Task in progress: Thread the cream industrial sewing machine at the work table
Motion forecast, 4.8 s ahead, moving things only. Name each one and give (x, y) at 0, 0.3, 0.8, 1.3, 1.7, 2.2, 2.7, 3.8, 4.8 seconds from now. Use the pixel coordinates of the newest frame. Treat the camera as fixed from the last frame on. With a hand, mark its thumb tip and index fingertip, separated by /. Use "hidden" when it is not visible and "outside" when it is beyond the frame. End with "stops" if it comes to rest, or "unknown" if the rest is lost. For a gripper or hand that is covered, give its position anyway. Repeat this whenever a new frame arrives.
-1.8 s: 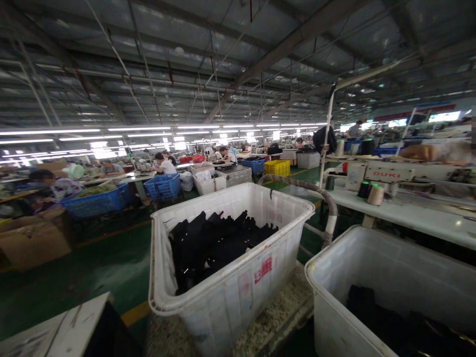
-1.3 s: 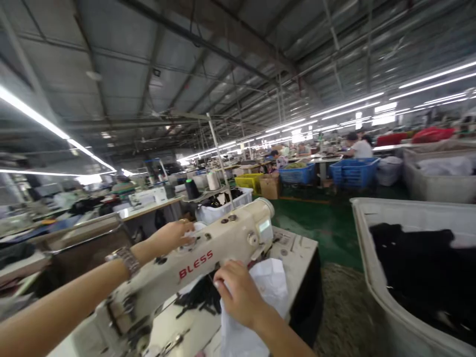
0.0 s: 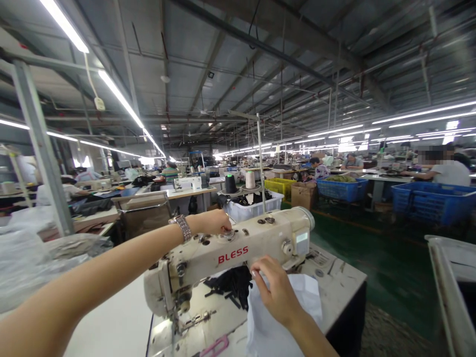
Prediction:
round metal bobbin: hidden hidden hidden hidden hidden hidden hidden (172, 231) (171, 256)
thin sewing thread: (244, 253) (241, 251) (242, 252) (241, 251) (241, 249) (238, 247) (240, 248) (206, 232) (208, 240)
left hand: (226, 232)/(225, 236) (228, 234)/(228, 231) (233, 229)/(228, 228) (224, 234)/(225, 233) (233, 233)/(228, 232) (227, 233)/(223, 232) (225, 235)/(230, 235) (173, 241)/(173, 243) (170, 271)/(172, 270)
right hand: (256, 271)/(252, 278) (253, 269)/(249, 277) (253, 267)/(251, 276) (251, 268)/(250, 275) (248, 264)/(245, 270) (248, 262)/(245, 270) (250, 261)/(247, 267) (232, 227)/(231, 230) (230, 228)/(229, 229)

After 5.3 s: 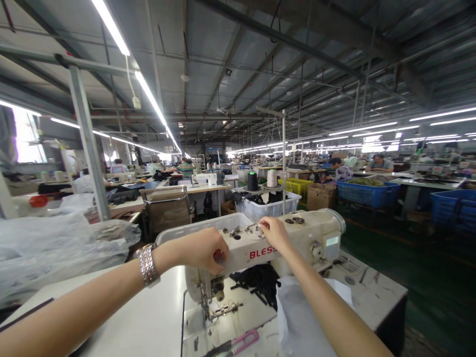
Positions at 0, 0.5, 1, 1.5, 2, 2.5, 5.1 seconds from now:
round metal bobbin: (219, 257) (222, 262) (239, 301) (279, 320) hidden hidden hidden
thin sewing thread: (244, 239) (245, 242) (251, 255) (270, 271) hidden hidden (235, 241)
left hand: (219, 268)/(221, 268) (221, 271)/(221, 271) (237, 315)/(236, 310) (270, 328)/(275, 331) (314, 264)/(317, 266) (331, 236)/(325, 236) unknown
right hand: (259, 225)/(259, 227) (259, 225)/(259, 227) (262, 229)/(258, 231) (266, 235)/(261, 230) (263, 245)/(263, 238) (253, 247)/(264, 231) (279, 245)/(271, 244)

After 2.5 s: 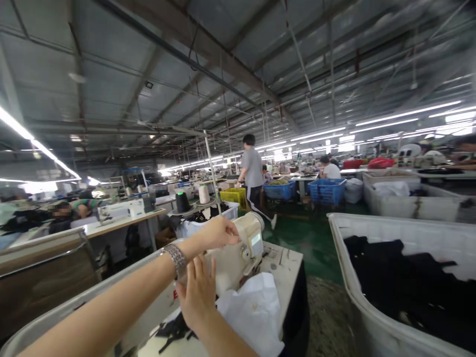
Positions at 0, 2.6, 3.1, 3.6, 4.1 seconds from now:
thin sewing thread: hidden (148, 287) (147, 287) (145, 296) (148, 259)
right hand: (174, 283)/(187, 257) (202, 267)/(195, 269) (203, 264)/(197, 266) (209, 268)/(203, 273) (211, 248)/(205, 250)

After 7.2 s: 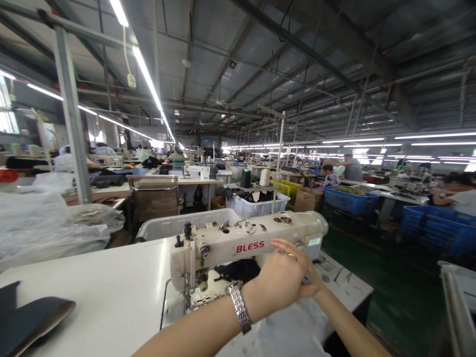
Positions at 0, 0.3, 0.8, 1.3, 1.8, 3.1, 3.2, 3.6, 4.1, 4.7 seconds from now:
thin sewing thread: hidden hidden hidden (298, 219) (266, 218) (269, 219) (269, 219) (271, 223) (268, 228) (269, 245)
left hand: (320, 290)/(301, 269) (331, 266)/(308, 256) (303, 237)/(290, 231) (328, 205)/(304, 212) (257, 209)/(252, 211) (245, 224)/(249, 218) (246, 224)/(250, 218) (247, 225)/(251, 221) (245, 227)/(249, 224) (244, 226)/(250, 226)
right hand: (285, 254)/(273, 247) (302, 267)/(300, 269) (331, 307)/(326, 297) (274, 243)/(274, 229) (277, 225)/(277, 228) (287, 224)/(285, 226) (287, 224)/(286, 226) (289, 227)/(288, 229) (284, 232)/(284, 235) (288, 268)/(285, 266)

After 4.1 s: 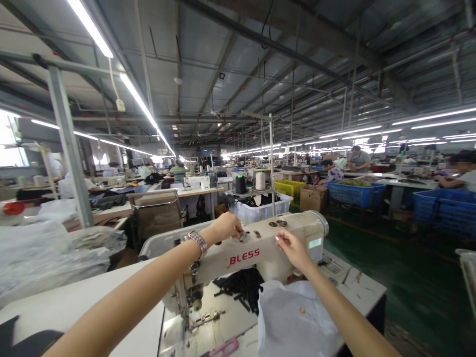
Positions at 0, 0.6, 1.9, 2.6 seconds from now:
round metal bobbin: hidden hidden (201, 210) (183, 252)
thin sewing thread: (260, 234) (260, 252) (220, 239) (238, 233)
left hand: (237, 236)/(241, 232) (235, 235)/(242, 234) (203, 214)/(205, 209) (182, 257)/(190, 253)
right hand: (276, 237)/(277, 240) (280, 276)/(278, 274) (241, 275)/(234, 259) (279, 222)/(278, 224)

